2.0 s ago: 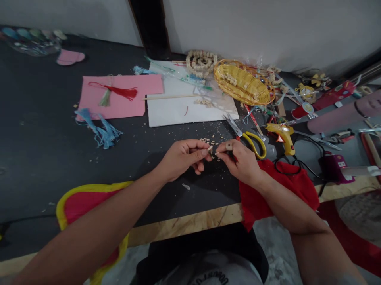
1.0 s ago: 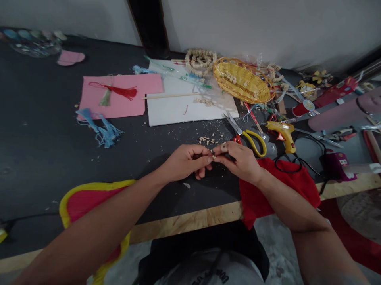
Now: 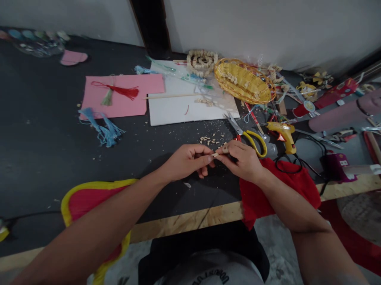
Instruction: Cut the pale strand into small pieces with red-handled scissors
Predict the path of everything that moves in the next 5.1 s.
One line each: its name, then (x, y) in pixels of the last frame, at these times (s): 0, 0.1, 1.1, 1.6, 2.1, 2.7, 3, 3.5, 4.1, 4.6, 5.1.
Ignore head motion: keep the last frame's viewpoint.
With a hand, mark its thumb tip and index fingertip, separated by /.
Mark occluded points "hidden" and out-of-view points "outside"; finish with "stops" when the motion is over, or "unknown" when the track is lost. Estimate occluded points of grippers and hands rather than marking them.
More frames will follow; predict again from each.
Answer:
scissors with red and yellow handles: (242, 135) (242, 135) (242, 135) (241, 134) (232, 140) (217, 149) stops
short pale strand: (215, 155) (215, 155) (207, 140) (203, 135) (198, 132) hidden hidden hidden hidden hidden hidden
left hand: (218, 159)/(215, 163) (218, 158)/(214, 163) (210, 144)/(209, 147) (207, 139)/(206, 140) (203, 135)/(203, 138) (206, 141)/(203, 143) (204, 141)/(204, 145) (205, 141)/(202, 144) (207, 145)/(203, 144) stops
right hand: (218, 156)/(217, 158) (218, 156)/(217, 158) (232, 143)/(226, 143) (240, 146)/(244, 132) unknown

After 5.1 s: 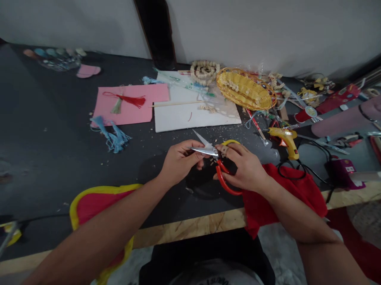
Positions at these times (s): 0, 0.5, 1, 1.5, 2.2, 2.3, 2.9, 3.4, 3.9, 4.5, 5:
left hand: (209, 153)/(205, 152) (210, 154)/(206, 155) (209, 156)/(207, 158) (209, 154)/(207, 156) (209, 157)/(206, 156) (210, 157)/(205, 155) (210, 156)/(207, 157) (210, 158)/(208, 158) (209, 158)/(207, 157) (211, 156)/(207, 154) (209, 161)/(206, 158)

